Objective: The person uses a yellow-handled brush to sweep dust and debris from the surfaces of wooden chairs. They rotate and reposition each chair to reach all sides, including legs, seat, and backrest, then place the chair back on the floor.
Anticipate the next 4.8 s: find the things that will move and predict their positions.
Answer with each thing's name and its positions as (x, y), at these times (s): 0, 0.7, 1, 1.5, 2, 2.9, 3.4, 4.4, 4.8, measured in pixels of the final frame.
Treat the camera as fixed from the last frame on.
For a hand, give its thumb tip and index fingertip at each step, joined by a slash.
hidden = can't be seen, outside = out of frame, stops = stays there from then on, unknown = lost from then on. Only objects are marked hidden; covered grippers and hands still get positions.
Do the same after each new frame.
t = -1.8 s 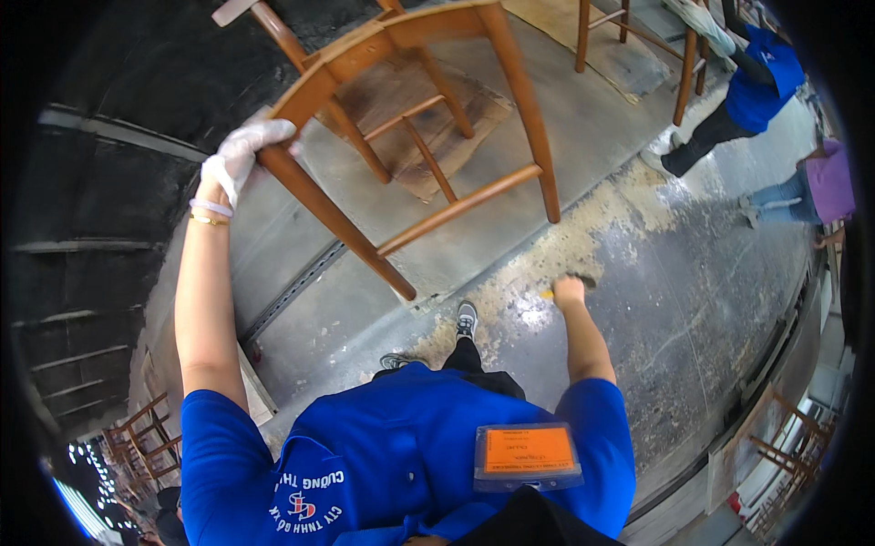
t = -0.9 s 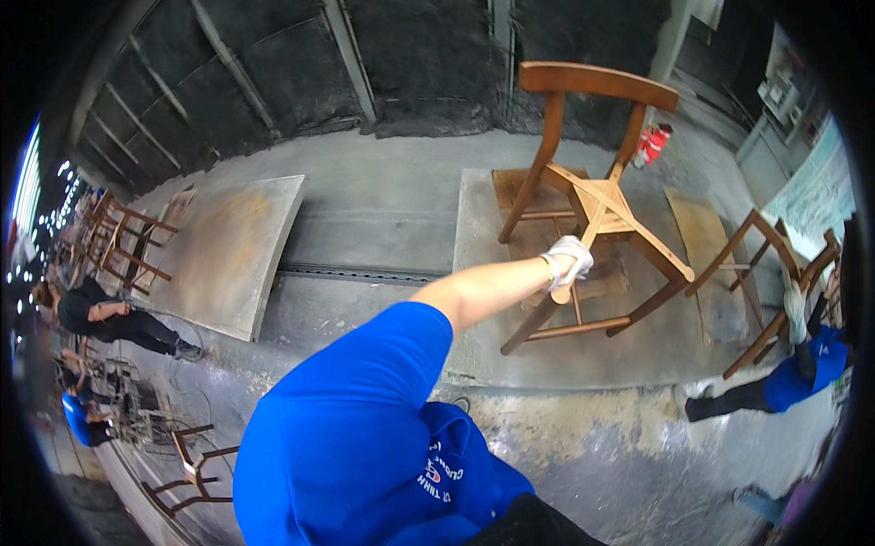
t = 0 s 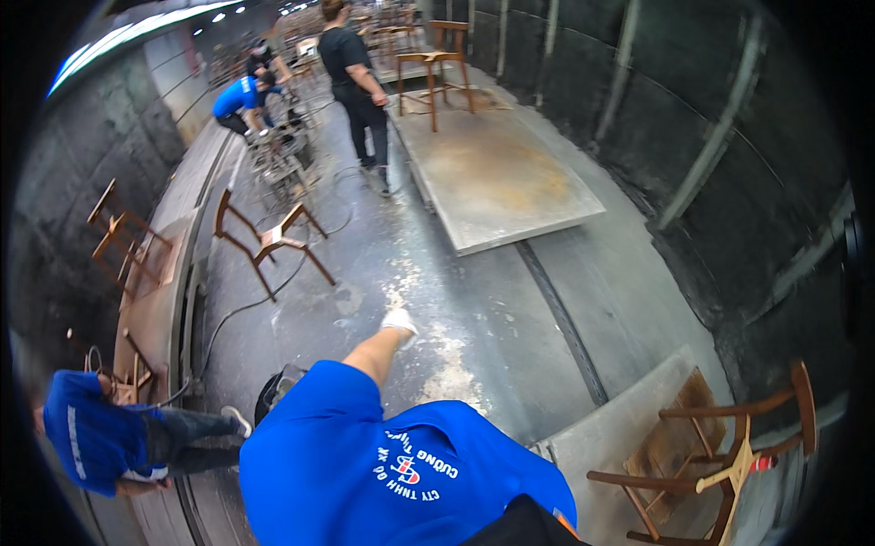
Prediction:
yellow-handled brush: hidden (496, 381) (482, 334) hidden hidden hidden hidden (432, 247) (430, 210)
left hand: (414, 331)/(409, 330) (319, 433)/(319, 436) (330, 368)/(327, 370) (339, 358)/(334, 368) (344, 374)/(335, 382) (343, 372)/(341, 378) (339, 372)/(339, 380) (305, 268)/(304, 275) (313, 246)/(310, 253)
right hand: (541, 463)/(543, 469) (488, 387)/(494, 389) (475, 343)/(481, 346) (469, 313)/(473, 315) (485, 318)/(490, 321) (481, 307)/(486, 310) (472, 297)/(477, 301) (425, 246)/(427, 248) (444, 266)/(450, 269)

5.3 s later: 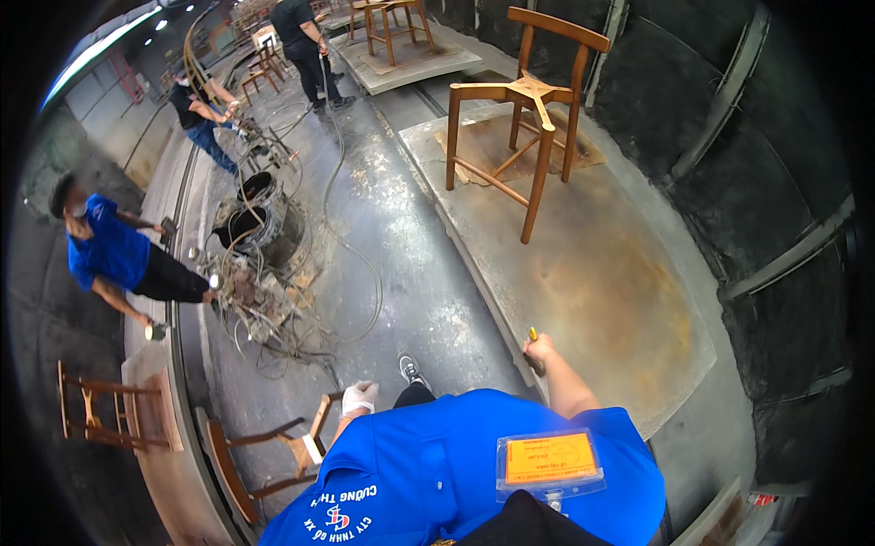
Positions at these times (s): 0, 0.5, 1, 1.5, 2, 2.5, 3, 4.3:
brown wooden chair frame: (524, 112) (524, 112) (524, 112) (532, 105) (545, 112) (539, 110) stops
yellow-handled brush: (533, 348) (520, 356) (535, 313) (597, 81) (519, 21) (574, 40) (584, 80) (515, 69)
left hand: (375, 386)/(369, 385) (323, 344)/(317, 347) (403, 214)/(404, 210) (464, 109)/(461, 94) (472, 119)/(474, 111) (469, 111)/(474, 101) (468, 107)/(467, 103) (472, 102)/(479, 93)
right hand: (525, 348)/(527, 349) (508, 353)/(510, 356) (544, 305)/(545, 313) (594, 83)/(593, 83) (520, 27)/(516, 24) (572, 45)/(570, 41) (582, 87)/(580, 84) (509, 78)/(506, 76)

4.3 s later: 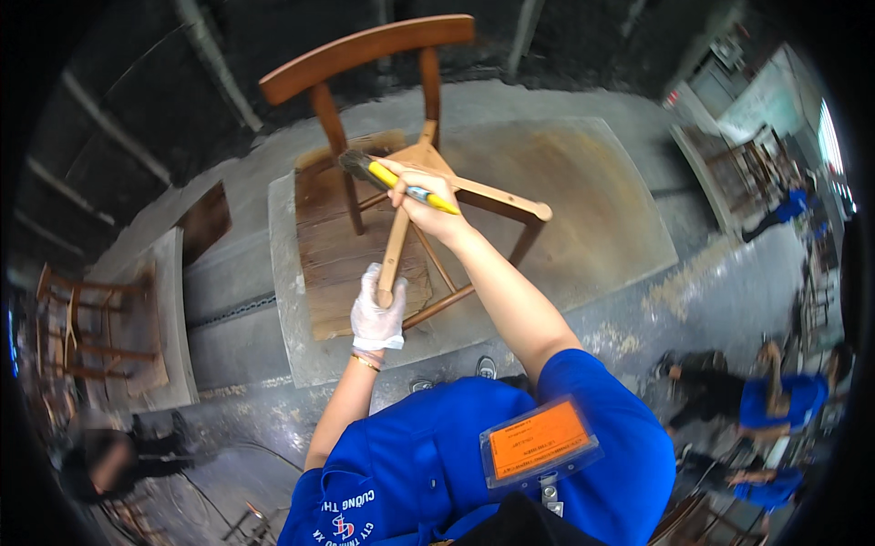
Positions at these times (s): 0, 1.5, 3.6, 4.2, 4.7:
brown wooden chair frame: (414, 184) (369, 181) (392, 199) (382, 203) (390, 202)
yellow-handled brush: (390, 180) (538, 196) (389, 335) (458, 335) (454, 296)
left hand: (404, 282)/(380, 264) (298, 133)/(288, 130) (330, 105)/(336, 110) (342, 107)/(345, 102) (351, 108)/(354, 104)
right hand: (402, 199)/(405, 202) (530, 212)/(537, 216) (395, 349)/(391, 343) (447, 317)/(456, 313) (456, 301)/(460, 307)

